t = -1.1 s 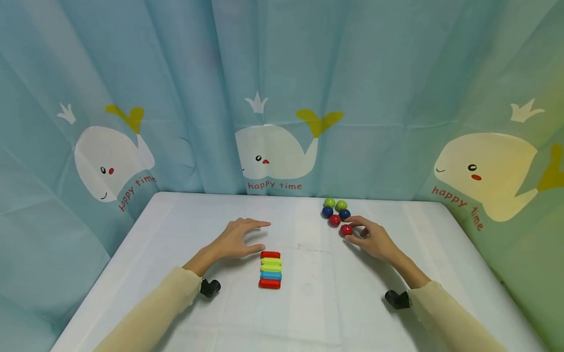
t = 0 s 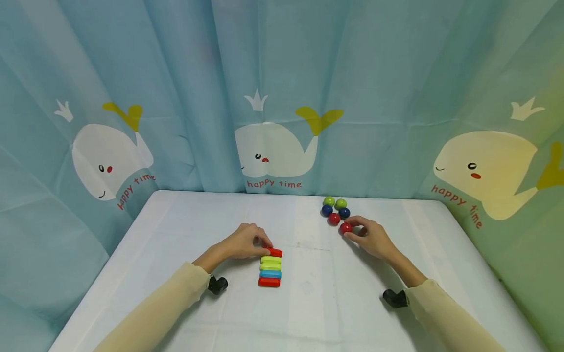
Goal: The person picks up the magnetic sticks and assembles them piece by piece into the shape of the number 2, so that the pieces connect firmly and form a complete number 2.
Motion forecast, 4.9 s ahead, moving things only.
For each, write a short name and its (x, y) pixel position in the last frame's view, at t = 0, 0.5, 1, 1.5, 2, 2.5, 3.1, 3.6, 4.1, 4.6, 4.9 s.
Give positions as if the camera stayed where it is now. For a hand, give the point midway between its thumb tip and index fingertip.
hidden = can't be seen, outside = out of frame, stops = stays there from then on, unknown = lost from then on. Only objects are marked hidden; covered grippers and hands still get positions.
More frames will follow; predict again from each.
red magnetic stick: (273, 252) (274, 252) (276, 246) (288, 239) (306, 237) (320, 241) (323, 242) (323, 242) (327, 242) (332, 243) (335, 243)
red magnetic ball: (345, 229) (345, 229) (343, 232) (340, 237) (337, 240) (336, 242) (337, 242) (338, 242) (342, 243) (348, 244) (351, 244)
left hand: (282, 251) (282, 252) (286, 247) (297, 241) (316, 239) (329, 242) (331, 243) (331, 242) (342, 223) (347, 217) (348, 218)
right hand: (356, 229) (356, 229) (354, 233) (351, 238) (348, 241) (347, 244) (348, 244) (347, 244) (353, 245) (359, 246) (361, 246)

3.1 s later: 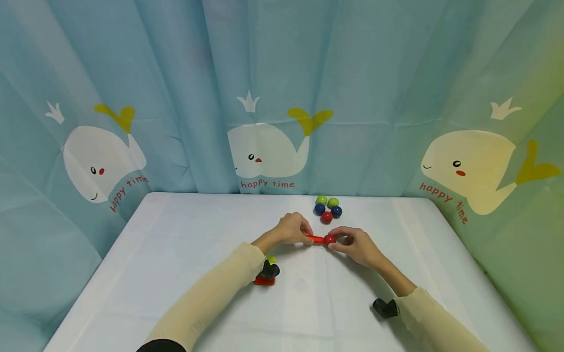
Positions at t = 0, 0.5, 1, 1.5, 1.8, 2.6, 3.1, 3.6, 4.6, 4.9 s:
red magnetic stick: (316, 240) (316, 240) (320, 240) (325, 241) (327, 241) (330, 241) (329, 240) (327, 236) (322, 235) (313, 234)
red magnetic ball: (330, 240) (330, 240) (335, 240) (340, 241) (343, 241) (345, 242) (345, 241) (342, 238) (337, 236) (329, 234)
red magnetic ball: (326, 217) (326, 217) (326, 217) (327, 217) (327, 216) (326, 219) (312, 223) (295, 230) (307, 234) (298, 233)
left hand: (324, 240) (324, 240) (334, 221) (339, 215) (340, 216) (339, 219) (326, 223) (308, 231) (319, 236) (311, 234)
right hand: (340, 241) (340, 242) (345, 242) (351, 243) (353, 243) (356, 243) (354, 243) (352, 239) (347, 237) (338, 235)

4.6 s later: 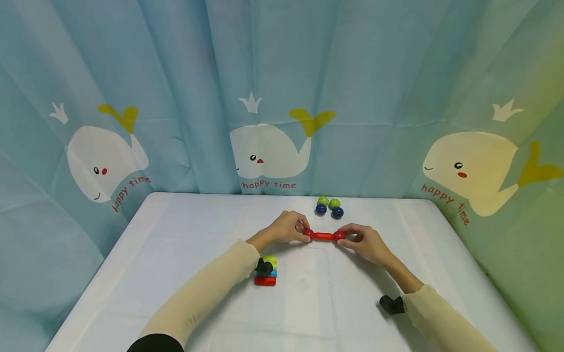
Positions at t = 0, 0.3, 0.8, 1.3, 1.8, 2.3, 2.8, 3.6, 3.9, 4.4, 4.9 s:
red magnetic stick: (323, 236) (315, 235) (294, 225) (288, 216) stops
red magnetic ball: (338, 237) (331, 234) (308, 225) (302, 217) stops
red magnetic ball: (308, 235) (300, 234) (279, 225) (274, 217) stops
left hand: (320, 236) (312, 235) (292, 226) (286, 216) stops
right hand: (348, 238) (340, 236) (318, 225) (313, 216) (314, 216) (312, 216) (290, 241) (273, 256) (274, 257) stops

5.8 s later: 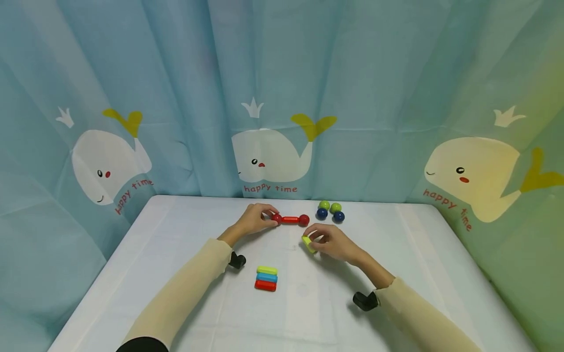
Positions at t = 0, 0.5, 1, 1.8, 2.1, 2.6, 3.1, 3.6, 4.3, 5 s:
yellow-green magnetic stick: (309, 244) (317, 241) (310, 233) stops
right hand: (317, 242) (325, 239) (319, 229) (317, 229) (316, 229) (316, 229) (317, 231) (320, 235) (340, 221) (345, 218)

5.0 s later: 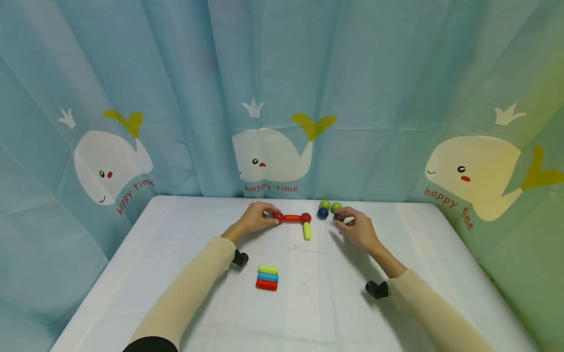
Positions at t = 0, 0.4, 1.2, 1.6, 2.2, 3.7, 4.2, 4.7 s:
dark blue magnetic ball: (339, 216) (340, 216) (339, 215) (340, 216) (339, 219) (313, 244) stops
left hand: (291, 217) (291, 217) (291, 217) (290, 217) (290, 217) (291, 217) (299, 214) (317, 226)
right hand: (346, 217) (349, 215) (353, 210) (353, 214) (351, 219) (325, 245) stops

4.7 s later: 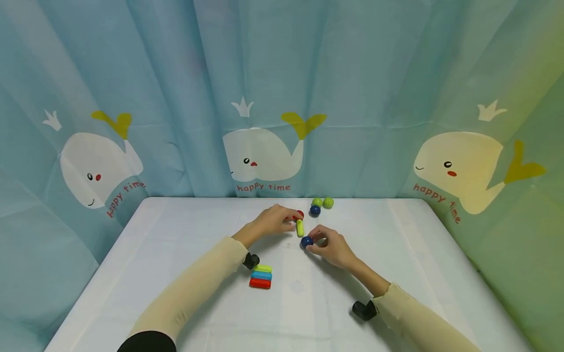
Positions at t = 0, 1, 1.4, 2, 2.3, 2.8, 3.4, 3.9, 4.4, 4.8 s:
left hand: (310, 224) (313, 231) (313, 229) (312, 227) (312, 226) (311, 226) (311, 227) (311, 227) (309, 227) (295, 231)

